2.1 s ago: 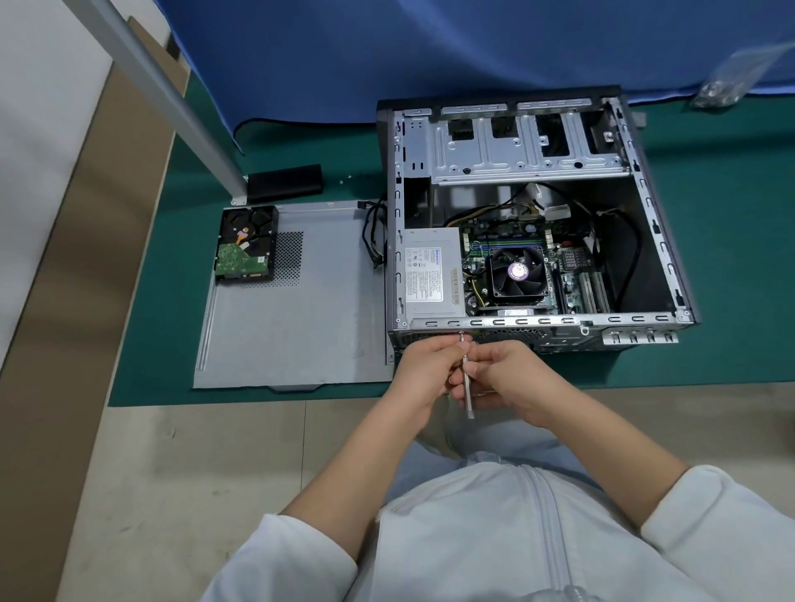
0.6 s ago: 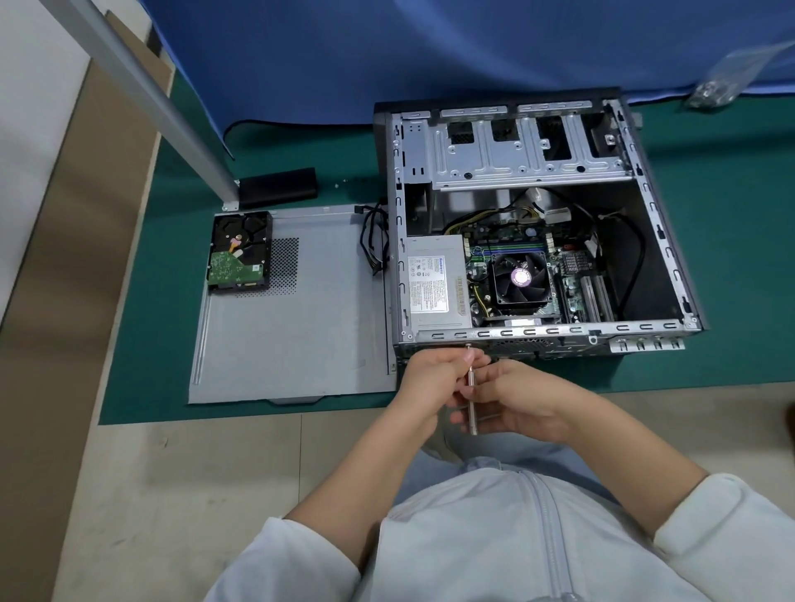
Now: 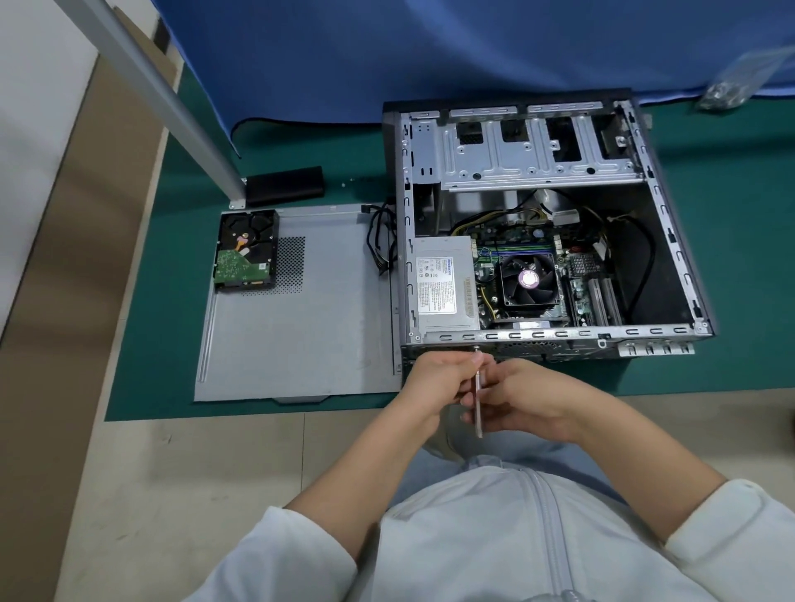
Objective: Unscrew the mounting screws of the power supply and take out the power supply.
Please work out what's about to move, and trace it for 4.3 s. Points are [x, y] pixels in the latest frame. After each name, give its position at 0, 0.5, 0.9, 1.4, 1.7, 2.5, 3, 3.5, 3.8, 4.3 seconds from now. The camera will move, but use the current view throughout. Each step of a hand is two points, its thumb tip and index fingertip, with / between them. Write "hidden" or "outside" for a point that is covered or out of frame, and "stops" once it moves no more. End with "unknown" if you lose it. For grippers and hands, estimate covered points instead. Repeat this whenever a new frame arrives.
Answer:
slim silver screwdriver: [478, 397] [478, 398] [477, 398] [485, 399] [489, 399] [464, 184] [471, 172] [482, 174] [486, 185] [443, 144]
small silver screw: [477, 349] [477, 349] [476, 348] hidden hidden [425, 205] hidden hidden hidden [409, 164]
left hand: [483, 356]/[494, 362] [485, 354]/[494, 358] [494, 351]/[496, 362] [485, 344]/[488, 353] [485, 347]/[485, 350] [419, 202]/[426, 208] [446, 193]/[456, 199] [453, 190]/[461, 202] [455, 204]/[462, 212] [402, 159]/[406, 167]
right hand: [474, 397]/[456, 394] [461, 397]/[457, 401] [459, 399]/[461, 404] [463, 402]/[480, 405] [467, 407]/[492, 398] [428, 211]/[425, 194] [440, 201]/[434, 182] [451, 193]/[443, 180] [456, 201]/[446, 187] [424, 155]/[422, 152]

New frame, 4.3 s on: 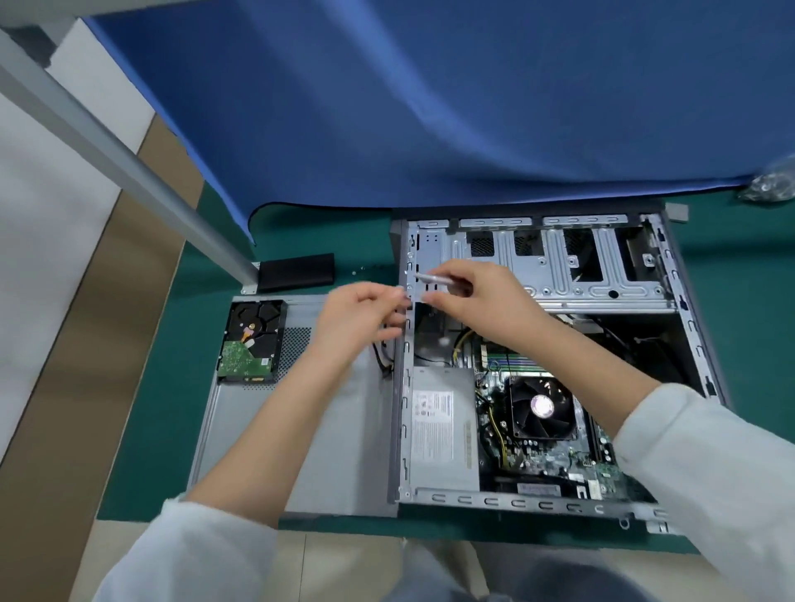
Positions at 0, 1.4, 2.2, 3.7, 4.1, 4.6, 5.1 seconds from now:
slim silver screwdriver: [443, 281] [446, 292] [440, 514] [414, 536] stops
left hand: [400, 291]/[404, 298] [387, 326]/[397, 322] [397, 461]/[388, 437] [417, 508]/[414, 496] [417, 507]/[416, 498] [428, 506]/[419, 507] [428, 502]/[420, 502]
right hand: [422, 293]/[421, 287] [441, 298]/[441, 300] [426, 509]/[439, 505] [417, 540]/[403, 544] [402, 543]/[407, 545] [404, 551]/[413, 551] [403, 555]/[411, 553]

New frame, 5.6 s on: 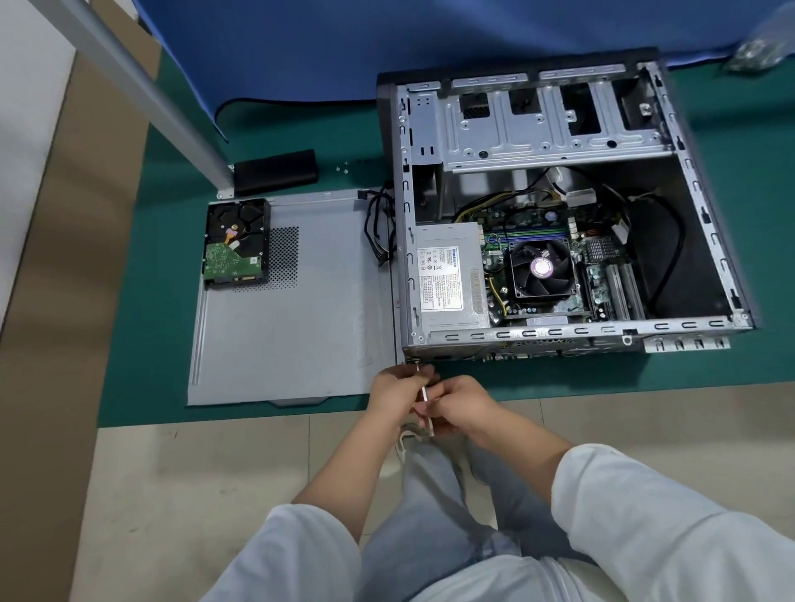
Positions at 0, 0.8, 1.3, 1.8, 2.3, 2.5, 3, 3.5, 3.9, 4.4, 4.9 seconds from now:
slim silver screwdriver: [425, 398] [437, 395] [432, 384] [385, 320] [422, 152] [457, 114] [440, 104] [431, 112] [434, 108] [420, 85] [326, 156]
small silver screw: [417, 365] hidden hidden hidden hidden hidden [407, 128] [346, 162] hidden hidden hidden
left hand: [431, 371]/[430, 371] [426, 365]/[420, 368] [413, 367]/[409, 368] [342, 314]/[356, 311] [395, 171]/[417, 166] [414, 148]/[431, 147] [407, 135]/[414, 139] [341, 160]/[345, 166] [349, 157]/[343, 163] [370, 94]/[372, 79] [327, 155]/[325, 161]
right hand: [418, 410]/[417, 411] [426, 409]/[434, 397] [433, 394]/[432, 389] [382, 336]/[379, 344] [394, 178]/[387, 173] [408, 141]/[403, 131] [408, 119]/[395, 112] [434, 115]/[421, 111] [435, 110]/[424, 106] [417, 92]/[414, 98] [426, 128]/[419, 125]

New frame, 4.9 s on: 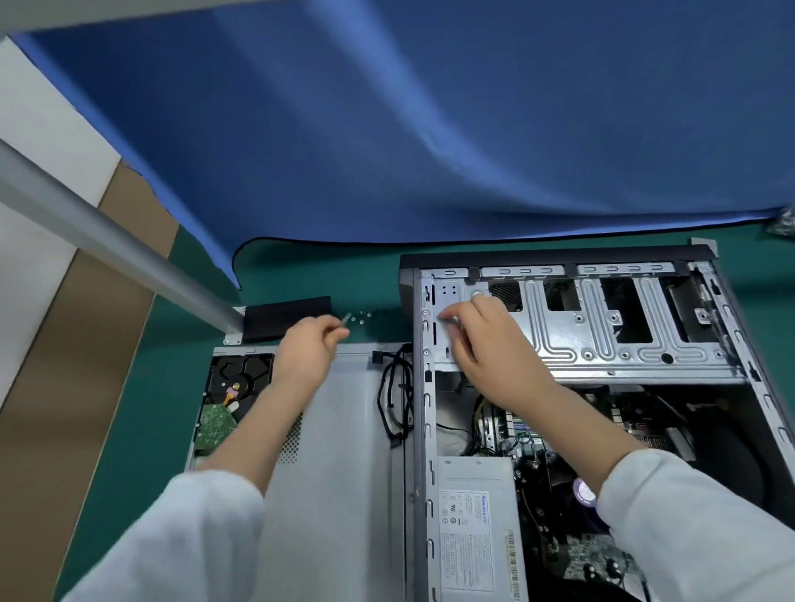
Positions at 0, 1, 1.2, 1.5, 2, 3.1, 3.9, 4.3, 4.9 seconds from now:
slim silver screwdriver: [340, 321] [352, 337] stops
yellow and black power cable: [536, 541] [536, 541] [536, 541] [536, 541] [536, 541] [504, 467] [514, 482] [513, 479] [510, 471]
left hand: [342, 324]/[339, 325] [381, 366]/[387, 350] [411, 425]/[416, 404] [448, 535]/[414, 462] [493, 528]/[466, 456] [511, 481]/[488, 449] stops
right hand: [451, 326]/[443, 317] [459, 343]/[442, 334] [488, 424]/[467, 404] [497, 528]/[479, 472] [543, 524]/[523, 475] [543, 530]/[533, 532] [555, 540]/[552, 546] [551, 539]/[557, 542] [550, 541]/[539, 542]

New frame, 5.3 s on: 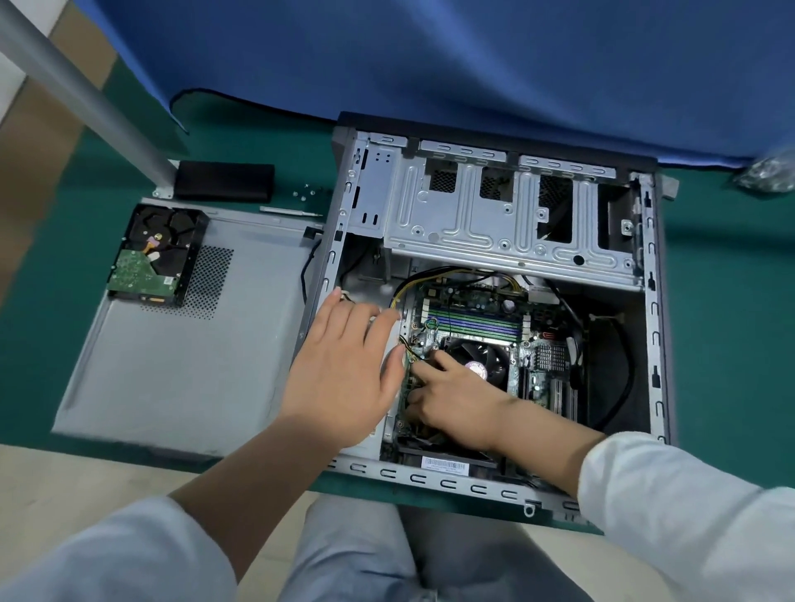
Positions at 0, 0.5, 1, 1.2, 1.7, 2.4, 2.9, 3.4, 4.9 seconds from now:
yellow and black power cable: [411, 351] [409, 347] [408, 348] [408, 347] [406, 344] [409, 350] [409, 347] [407, 345] [432, 388]
left hand: [395, 342]/[386, 319] [393, 343]/[385, 319] [394, 343]/[386, 320] [396, 343]/[386, 319] [394, 340]/[384, 319] [393, 342]/[383, 318] [394, 341]/[381, 318] [395, 342]/[382, 319] [508, 354]/[465, 303]
right hand: [433, 410]/[431, 417] [424, 402]/[421, 408] [431, 405]/[432, 413] [429, 410]/[432, 412] [425, 403]/[427, 410] [430, 409]/[438, 415] [431, 405]/[433, 413] [434, 408]/[435, 413] [518, 305]/[520, 296]

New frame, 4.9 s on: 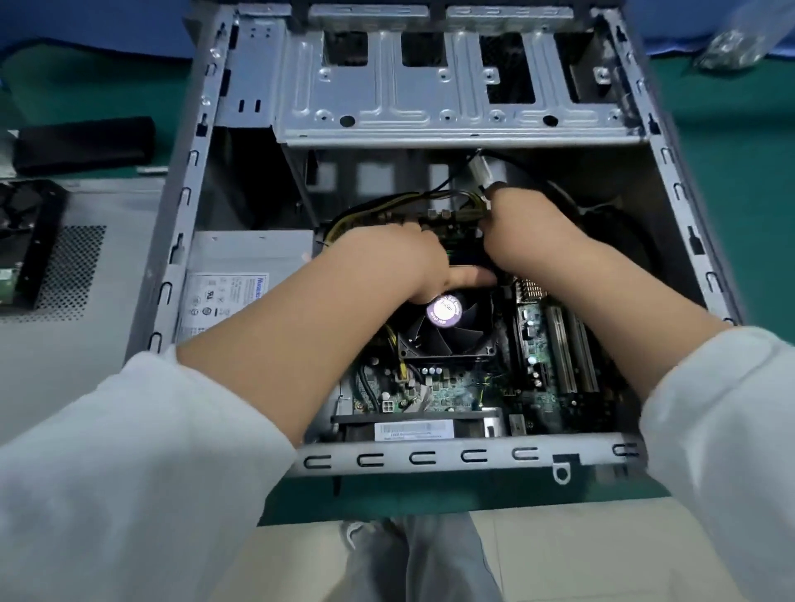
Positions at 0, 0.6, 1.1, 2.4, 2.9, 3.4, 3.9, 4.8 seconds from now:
left hand: [487, 279]/[422, 238] [492, 285]/[414, 263] stops
right hand: [487, 223]/[488, 215] [492, 214]/[484, 187] [483, 214]/[482, 182] [456, 214]/[478, 194] [485, 216]/[486, 191] [451, 202]/[483, 186] [458, 205]/[480, 184] [490, 213]/[481, 194]

